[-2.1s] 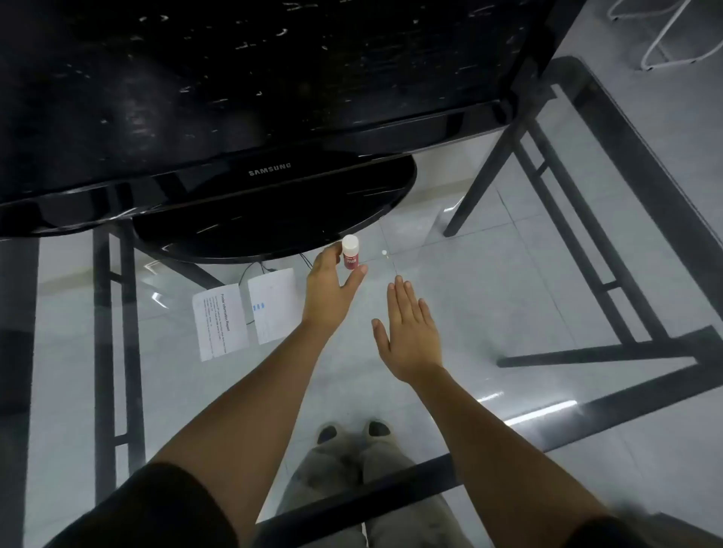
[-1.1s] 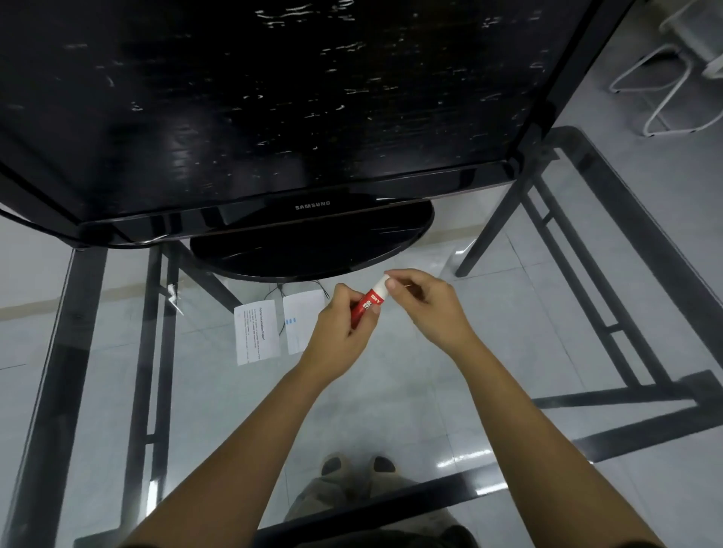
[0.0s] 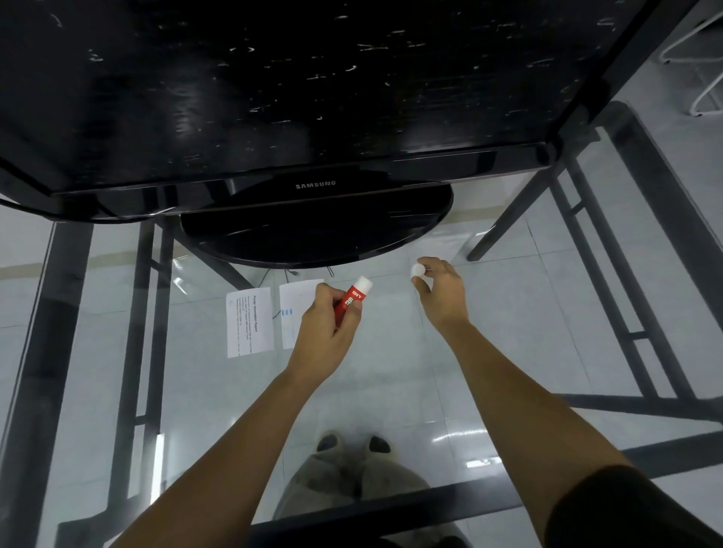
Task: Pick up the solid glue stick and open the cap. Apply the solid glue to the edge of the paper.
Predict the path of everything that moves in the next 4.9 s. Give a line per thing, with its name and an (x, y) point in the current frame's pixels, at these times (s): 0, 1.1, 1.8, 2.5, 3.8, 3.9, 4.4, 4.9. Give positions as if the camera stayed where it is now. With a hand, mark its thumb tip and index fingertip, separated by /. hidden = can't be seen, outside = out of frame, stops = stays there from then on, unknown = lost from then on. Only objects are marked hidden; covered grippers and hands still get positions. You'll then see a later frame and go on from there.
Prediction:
red and white glue stick: (351, 299) (364, 294) (370, 300) (366, 294) (345, 300) (345, 295) (352, 285) (327, 288)
left hand: (357, 300)/(348, 301) (355, 312)/(345, 296) (356, 332)/(343, 319) (342, 332)/(321, 296) (331, 334)/(313, 318) (331, 335)/(310, 302) (328, 324)/(313, 309) (309, 316)/(306, 289)
right hand: (418, 279)/(421, 261) (384, 281)/(370, 283) (381, 288)/(358, 294) (380, 278)/(366, 272) (356, 287)/(346, 278) (356, 284)/(344, 277) (359, 274)/(350, 267) (333, 288)/(323, 276)

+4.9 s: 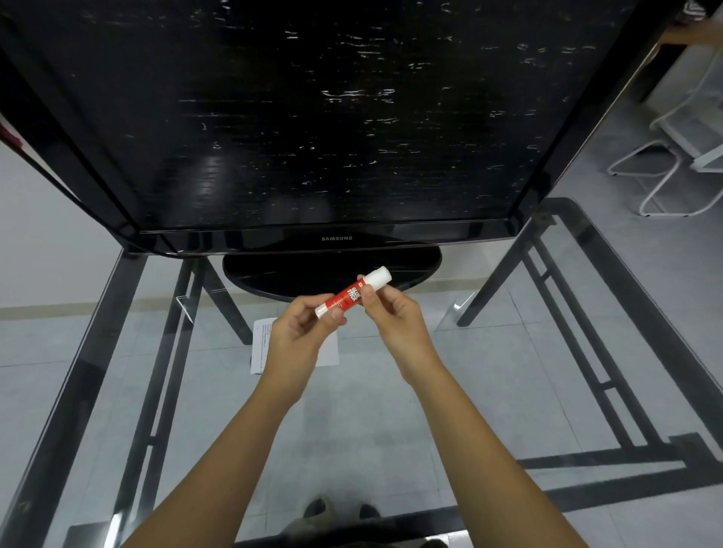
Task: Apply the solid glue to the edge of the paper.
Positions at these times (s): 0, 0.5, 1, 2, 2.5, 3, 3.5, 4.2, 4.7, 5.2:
red and white glue stick: (352, 293) (300, 300) (309, 321) (314, 372) (318, 355) (319, 337) (327, 324) (341, 333) (352, 335) (351, 324)
paper sheet with blue marks: (327, 349) (317, 339) (341, 365) stops
left hand: (340, 311)/(337, 295) (287, 318)/(286, 308) (296, 334)/(297, 326) (327, 384)/(325, 371) (331, 371)/(325, 362) (331, 351)/(324, 345) (338, 345)/(332, 339) (348, 347)/(341, 338) (357, 349)/(353, 341) (358, 335)/(352, 326)
right hand: (359, 289)/(351, 285) (330, 349)/(331, 319) (349, 380)/(348, 354) (353, 388)/(359, 357) (352, 389)/(359, 357) (352, 388)/(358, 357) (352, 389)/(358, 358) (352, 389)/(361, 368) stops

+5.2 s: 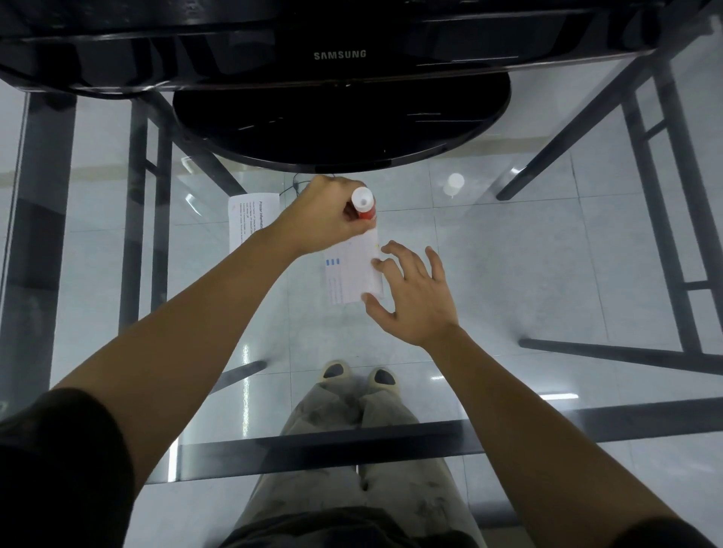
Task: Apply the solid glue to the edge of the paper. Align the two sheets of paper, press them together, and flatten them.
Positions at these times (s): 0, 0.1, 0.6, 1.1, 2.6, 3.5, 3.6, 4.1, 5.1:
red and white glue stick: (364, 205) (358, 193) (346, 282) (345, 237) (367, 210) (343, 260) (344, 279) (308, 238) (430, 169)
left hand: (375, 221)/(366, 207) (371, 211)/(362, 197) (362, 301)/(357, 282) (357, 262)/(355, 245) (376, 233)/(369, 217) (351, 285)/(350, 271) (351, 300)/(353, 284) (325, 256)/(319, 238) (432, 188)/(426, 165)
right hand: (364, 293)/(377, 264) (365, 292)/(377, 264) (379, 291)/(379, 260) (380, 290)/(379, 254) (376, 291)/(399, 240) (377, 291)/(381, 243) (376, 291)/(380, 243) (378, 291)/(382, 244) (424, 255)/(448, 219)

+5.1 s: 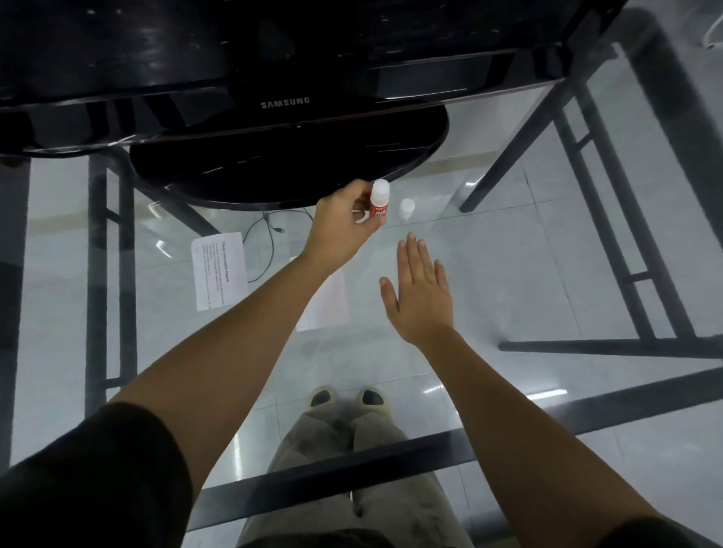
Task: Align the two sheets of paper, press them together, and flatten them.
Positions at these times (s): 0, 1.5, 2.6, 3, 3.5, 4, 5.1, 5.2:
paper sheet with blue marks: (327, 301) (309, 295) (339, 282) (302, 287) (297, 287) (306, 309) (302, 287) (303, 288)
paper sheet with black heading and text: (219, 270) (256, 307) (306, 290) (296, 316) (296, 316) (296, 316) hidden hidden
left hand: (384, 215)/(376, 194) (247, 330)/(250, 306) (304, 311)/(300, 282) (288, 267)/(296, 276) (278, 266)/(283, 272) (286, 292)/(281, 283) (281, 277)/(282, 263) (280, 277)/(282, 263)
right hand: (386, 277)/(405, 241) (320, 318)/(346, 272) (353, 305)/(353, 282) (307, 308)/(311, 299) (325, 272)/(329, 250) (333, 291)/(327, 277) (328, 275)/(328, 258) (328, 274)/(328, 258)

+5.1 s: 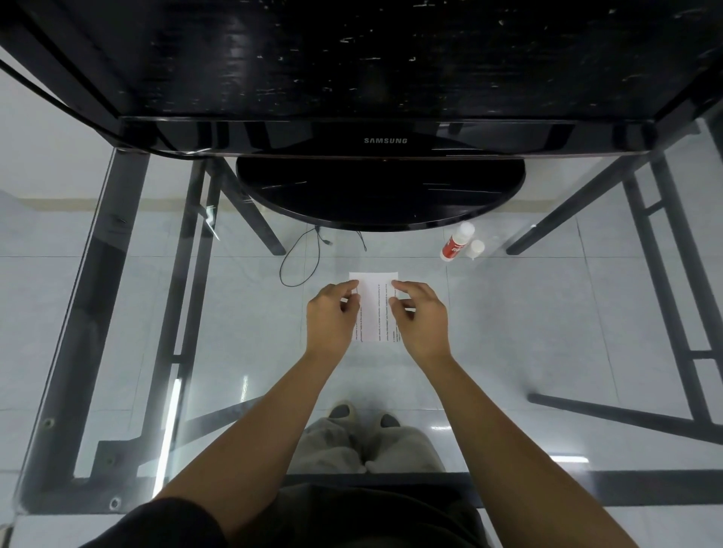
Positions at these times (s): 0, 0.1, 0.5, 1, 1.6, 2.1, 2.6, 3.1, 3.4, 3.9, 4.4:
left hand: (350, 293)/(352, 280) (349, 293)/(352, 280) (351, 293)/(353, 280) (365, 298)/(356, 283) (360, 304)/(357, 268) (366, 305)/(356, 268) (360, 305)/(361, 266) (357, 328)/(372, 280) (348, 362)/(370, 316) (350, 322)/(344, 286) (356, 322)/(350, 288)
right hand: (393, 298)/(394, 282) (393, 298)/(394, 282) (393, 298)/(393, 282) (389, 312)/(394, 277) (384, 311)/(384, 275) stops

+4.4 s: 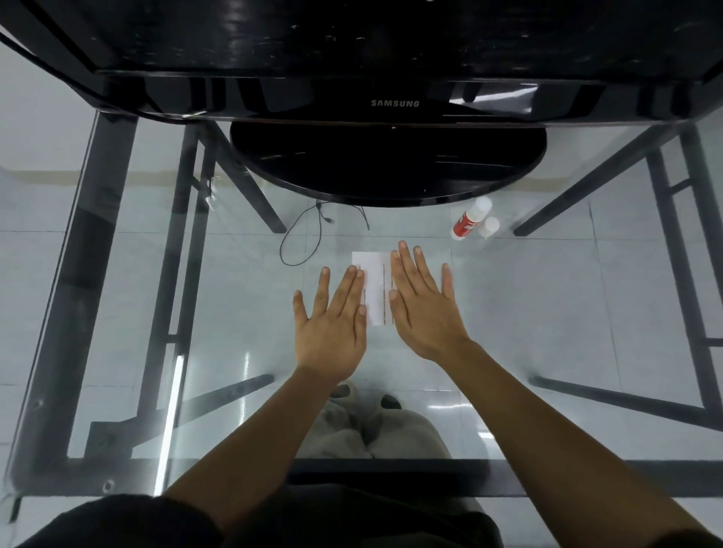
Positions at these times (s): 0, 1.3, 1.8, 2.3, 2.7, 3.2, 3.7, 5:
left hand: (359, 304)/(353, 268) (358, 306)/(351, 269) (359, 305)/(351, 268) (357, 305)/(351, 268) (357, 306)/(351, 269) (357, 305)/(351, 269) (360, 305)/(351, 268) (347, 354)/(352, 311)
right hand: (389, 289)/(396, 249) (388, 336)/(387, 295) (388, 320)/(393, 276) (379, 301)/(384, 259) (377, 292)/(383, 251) (386, 285)/(394, 247) (398, 334)/(401, 290) (386, 303)/(395, 262)

